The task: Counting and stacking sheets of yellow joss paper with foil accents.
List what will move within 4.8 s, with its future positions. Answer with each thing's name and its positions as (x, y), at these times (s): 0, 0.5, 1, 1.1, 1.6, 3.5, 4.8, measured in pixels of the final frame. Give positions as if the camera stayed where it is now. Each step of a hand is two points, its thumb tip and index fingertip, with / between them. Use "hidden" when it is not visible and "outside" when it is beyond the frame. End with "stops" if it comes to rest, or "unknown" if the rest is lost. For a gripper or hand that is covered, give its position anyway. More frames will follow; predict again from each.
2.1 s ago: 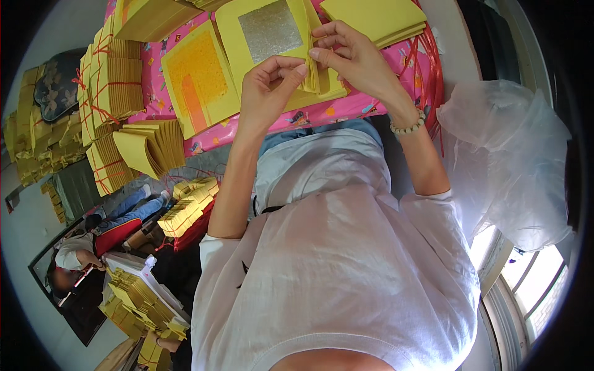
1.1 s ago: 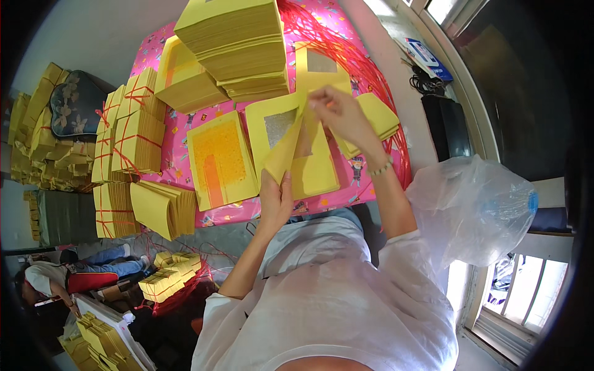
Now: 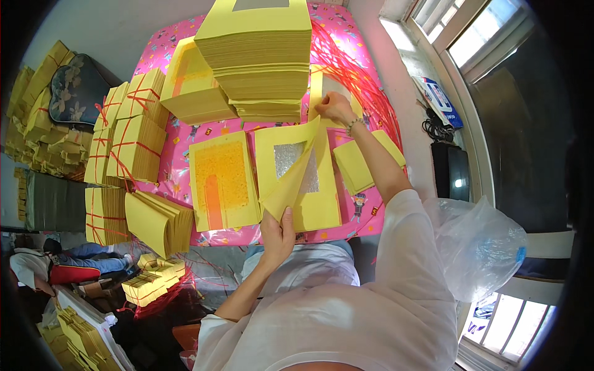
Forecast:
batch of yellow joss paper with silver foil: (286, 167) (288, 167) (287, 169) (286, 169) (288, 168) (271, 173) (271, 172)
single yellow sheet with silver foil: (330, 90) (335, 98) (334, 99) (331, 97) (329, 90) (312, 175) (312, 174)
left hand: (287, 210)/(285, 201) (287, 210)/(285, 200) (286, 210)/(285, 201) (286, 209)/(285, 201) (288, 207)/(284, 198) (306, 219)/(311, 202) (308, 223)/(317, 204)
right hand: (315, 111)/(324, 107) (356, 127)/(352, 108) (360, 125)/(357, 114) (359, 119)/(356, 112) (356, 93)/(353, 92) (332, 222)/(337, 208) (331, 216)/(328, 208)

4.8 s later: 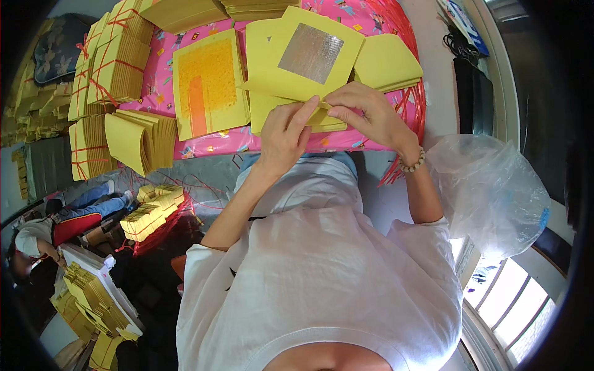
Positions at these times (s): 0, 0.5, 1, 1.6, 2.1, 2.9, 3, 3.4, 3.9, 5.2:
batch of yellow joss paper with silver foil: (262, 63) (262, 62) (262, 62) (266, 65) (263, 65) (269, 50) (271, 47) (271, 55) (278, 68) (279, 69)
single yellow sheet with silver foil: (309, 56) (310, 56) (310, 55) outside outside outside stops
single yellow sheet with silver foil: hidden hidden hidden (313, 57) (310, 55) (320, 9) outside (302, 11) (300, 44) hidden
left hand: (306, 125)/(317, 99) (306, 125)/(319, 103) (305, 127)/(313, 110) (306, 125)/(314, 108) (302, 121)/(308, 106) (233, 90)/(226, 82) (214, 88)/(210, 79) (214, 86)/(206, 72) (246, 93)/(214, 74) (241, 89)/(217, 73)
right hand: (333, 114)/(331, 107) (337, 109)/(331, 104) (335, 108)/(329, 98) outside outside (347, 30)/(363, 9) (350, 28)/(365, 5) (340, 49)/(342, 31) (334, 70)/(344, 48) (350, 62)/(349, 49)

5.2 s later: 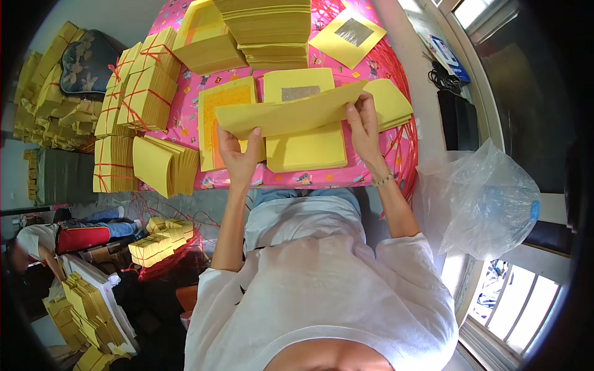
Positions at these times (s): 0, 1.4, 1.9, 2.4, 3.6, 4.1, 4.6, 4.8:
batch of yellow joss paper with silver foil: (291, 113) (305, 125) (328, 121) (313, 91) (325, 98) (325, 106) (333, 104) (336, 109)
left hand: (259, 129)/(240, 114) (290, 127)/(280, 101) (322, 129)/(314, 104) (306, 101)/(299, 81) (312, 91)/(311, 82) (312, 96)/(314, 88) (322, 105)/(317, 85) (324, 116)/(319, 92)
right hand: (347, 106)/(347, 95) (340, 101)/(331, 97) (322, 116)/(316, 106) (328, 105)/(331, 81) (335, 96)/(332, 83) (338, 99)/(331, 91) (343, 105)/(342, 86) (347, 117)/(351, 91)

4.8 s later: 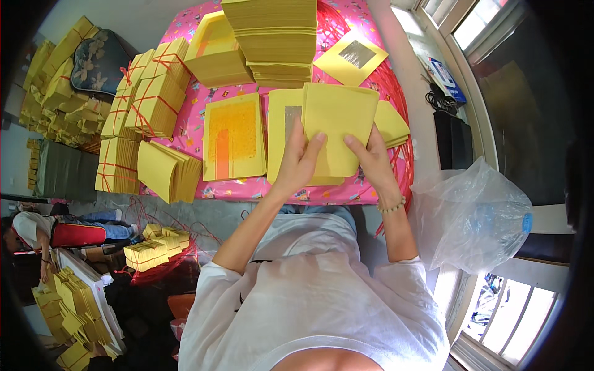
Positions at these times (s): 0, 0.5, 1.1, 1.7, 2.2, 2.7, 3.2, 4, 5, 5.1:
batch of yellow joss paper with silver foil: (336, 128) (339, 135) (335, 139) (339, 143) (343, 134) (337, 126) (353, 132) (374, 128) (372, 120) (372, 120)
batch of yellow joss paper with silver foil: (286, 122) (286, 122) (286, 122) (286, 122) (286, 122) (286, 122) (286, 122) (286, 122) (304, 129) (303, 129)
left hand: (324, 133)/(320, 110) (326, 145)/(322, 119) (326, 139)/(324, 119) (330, 139)/(332, 122) unknown
right hand: (345, 136)/(350, 111) (349, 146)/(351, 119) (356, 129)/(348, 123) (377, 121)/(366, 126) (358, 142)/(350, 153) (355, 147)/(345, 162) (379, 132)/(371, 133) (387, 133)/(387, 132) (361, 157)/(362, 155) (357, 162)/(358, 160)

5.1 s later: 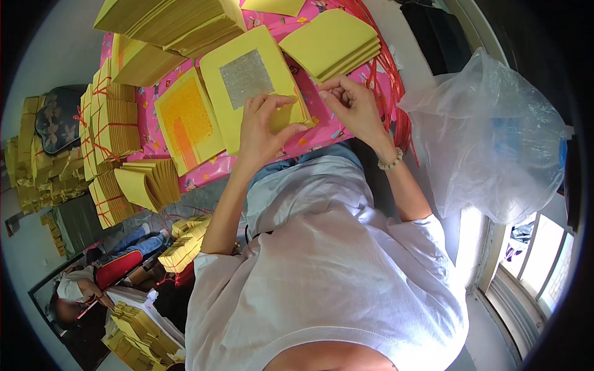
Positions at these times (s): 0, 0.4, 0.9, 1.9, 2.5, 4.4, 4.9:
left hand: (302, 127)/(289, 102) (292, 124)/(283, 103) (288, 125)/(279, 101) (280, 109)/(276, 103) (276, 108)/(273, 104) (291, 108)/(289, 109) (293, 107)/(290, 110)
right hand: (324, 95)/(325, 92) (310, 116)/(310, 110) (302, 122)/(300, 104) (299, 104)/(296, 97) (307, 90)/(292, 88) (297, 107)/(292, 86) (300, 105)/(294, 86)

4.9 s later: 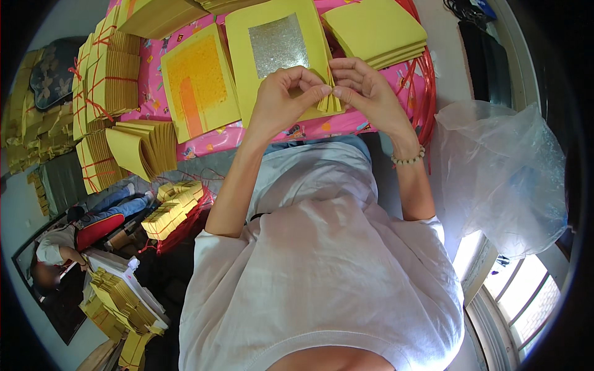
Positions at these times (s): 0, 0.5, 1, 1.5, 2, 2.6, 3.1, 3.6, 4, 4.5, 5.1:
batch of yellow joss paper with silver foil: (278, 51) (278, 51) (274, 43) (279, 48) (283, 46) (281, 45) (288, 54) (290, 59) (290, 50) (288, 42) (299, 30)
left hand: (326, 89)/(321, 91) (326, 89)/(320, 90) (235, 60)/(215, 51) (246, 56)/(239, 37) (253, 60)/(240, 35) (255, 56)/(252, 49) (261, 73)/(262, 59) (228, 73)/(249, 51) (280, 66)/(277, 36) (276, 54)/(265, 30) (286, 38)/(274, 6)
right hand: (335, 89)/(330, 66) (334, 71)/(331, 58) (332, 65)/(331, 61) (326, 61)/(325, 44) (330, 53)/(332, 41) (333, 49)/(327, 30) (343, 72)/(331, 58) (346, 61)/(335, 37) (330, 47)/(329, 14) (301, 55)/(303, 22) (313, 29)/(309, 7)

